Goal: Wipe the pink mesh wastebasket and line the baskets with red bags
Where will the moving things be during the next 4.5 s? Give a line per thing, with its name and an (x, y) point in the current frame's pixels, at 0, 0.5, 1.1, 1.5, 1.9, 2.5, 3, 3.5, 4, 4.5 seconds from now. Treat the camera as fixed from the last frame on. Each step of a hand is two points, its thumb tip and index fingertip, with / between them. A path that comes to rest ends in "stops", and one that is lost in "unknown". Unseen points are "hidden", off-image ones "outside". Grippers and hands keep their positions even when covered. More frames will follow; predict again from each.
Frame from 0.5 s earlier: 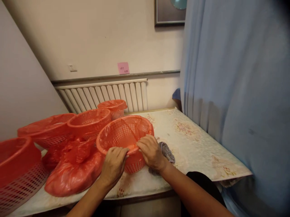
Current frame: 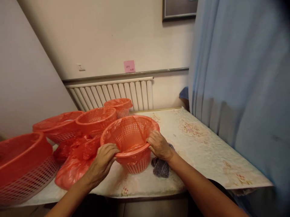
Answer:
left hand: (116, 157)/(120, 153) (127, 155)/(128, 155) (129, 159)/(131, 150) (132, 156)/(131, 157) (132, 156)/(129, 160) (126, 157)/(129, 150) (121, 154)/(123, 152) (128, 153)/(130, 153) (126, 156)/(128, 147) (127, 153)/(128, 152)
right hand: (146, 145)/(147, 144) (141, 149)/(145, 148) (146, 145)/(145, 145) (146, 147)/(145, 146) (134, 161)/(133, 153) (135, 155)/(140, 152) (145, 148)/(145, 142) (142, 150)/(143, 147) (138, 152)/(142, 149) (145, 148)/(146, 143)

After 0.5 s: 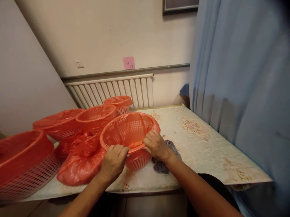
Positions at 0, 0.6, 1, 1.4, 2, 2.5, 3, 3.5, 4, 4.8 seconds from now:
left hand: (127, 152)/(127, 152) (128, 156)/(130, 147) (132, 152)/(131, 154) (132, 153)/(129, 157) (126, 154)/(128, 147) (121, 151)/(122, 149) (127, 150)/(130, 150) (125, 153)/(127, 144) (127, 150)/(127, 149) (125, 149)/(126, 148)
right hand: (141, 146)/(144, 145) (145, 142)/(145, 142) (146, 144)/(144, 143) (133, 157)/(133, 150) (135, 151)/(140, 149) (145, 145)/(145, 139) (141, 147)/(143, 143) (138, 148)/(141, 146) (144, 145)/(146, 140) (149, 141)/(148, 137)

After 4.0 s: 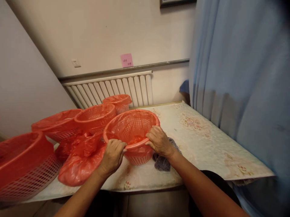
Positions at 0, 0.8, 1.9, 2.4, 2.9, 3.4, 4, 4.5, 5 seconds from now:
left hand: (126, 149)/(127, 148) (124, 148)/(126, 147) (128, 151)/(129, 146) (126, 148)/(128, 146) (132, 149)/(133, 146) (130, 151)/(131, 149) (134, 151)/(134, 145) (133, 151)/(134, 148) (128, 149)/(129, 149)
right hand: (144, 144)/(145, 139) (149, 139)/(148, 135) (142, 144)/(145, 143) (148, 140)/(148, 136) (149, 146)/(146, 134) (146, 145)/(144, 139) (143, 143)/(144, 144) (153, 139)/(150, 132) (148, 144)/(148, 139)

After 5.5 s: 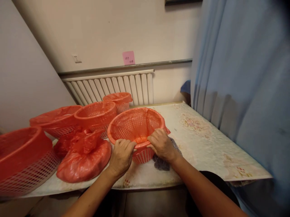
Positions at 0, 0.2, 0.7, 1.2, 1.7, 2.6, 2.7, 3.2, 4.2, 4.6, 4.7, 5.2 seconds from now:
left hand: (135, 148)/(136, 147) (131, 147)/(133, 146) (130, 147)/(131, 147) (131, 147)/(132, 147) (131, 148)/(131, 148) (129, 147)/(130, 147) (129, 148)/(129, 147) (133, 149)/(133, 149) (136, 149)/(136, 146) (132, 149)/(133, 143) (122, 148)/(118, 139) (122, 148)/(122, 148)
right hand: (147, 144)/(148, 141) (155, 139)/(154, 129) (171, 134)/(165, 137) (155, 144)/(154, 144) (155, 144)/(156, 147) (148, 142)/(148, 141) (147, 141)/(149, 142) (143, 148)/(144, 145) (152, 143)/(149, 136) (152, 140)/(151, 141) stops

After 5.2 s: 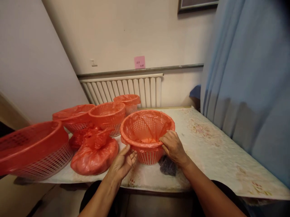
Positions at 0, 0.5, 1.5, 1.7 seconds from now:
left hand: (131, 146)/(130, 146) (132, 149)/(130, 145) (127, 151)/(125, 150) (129, 146)/(128, 139)

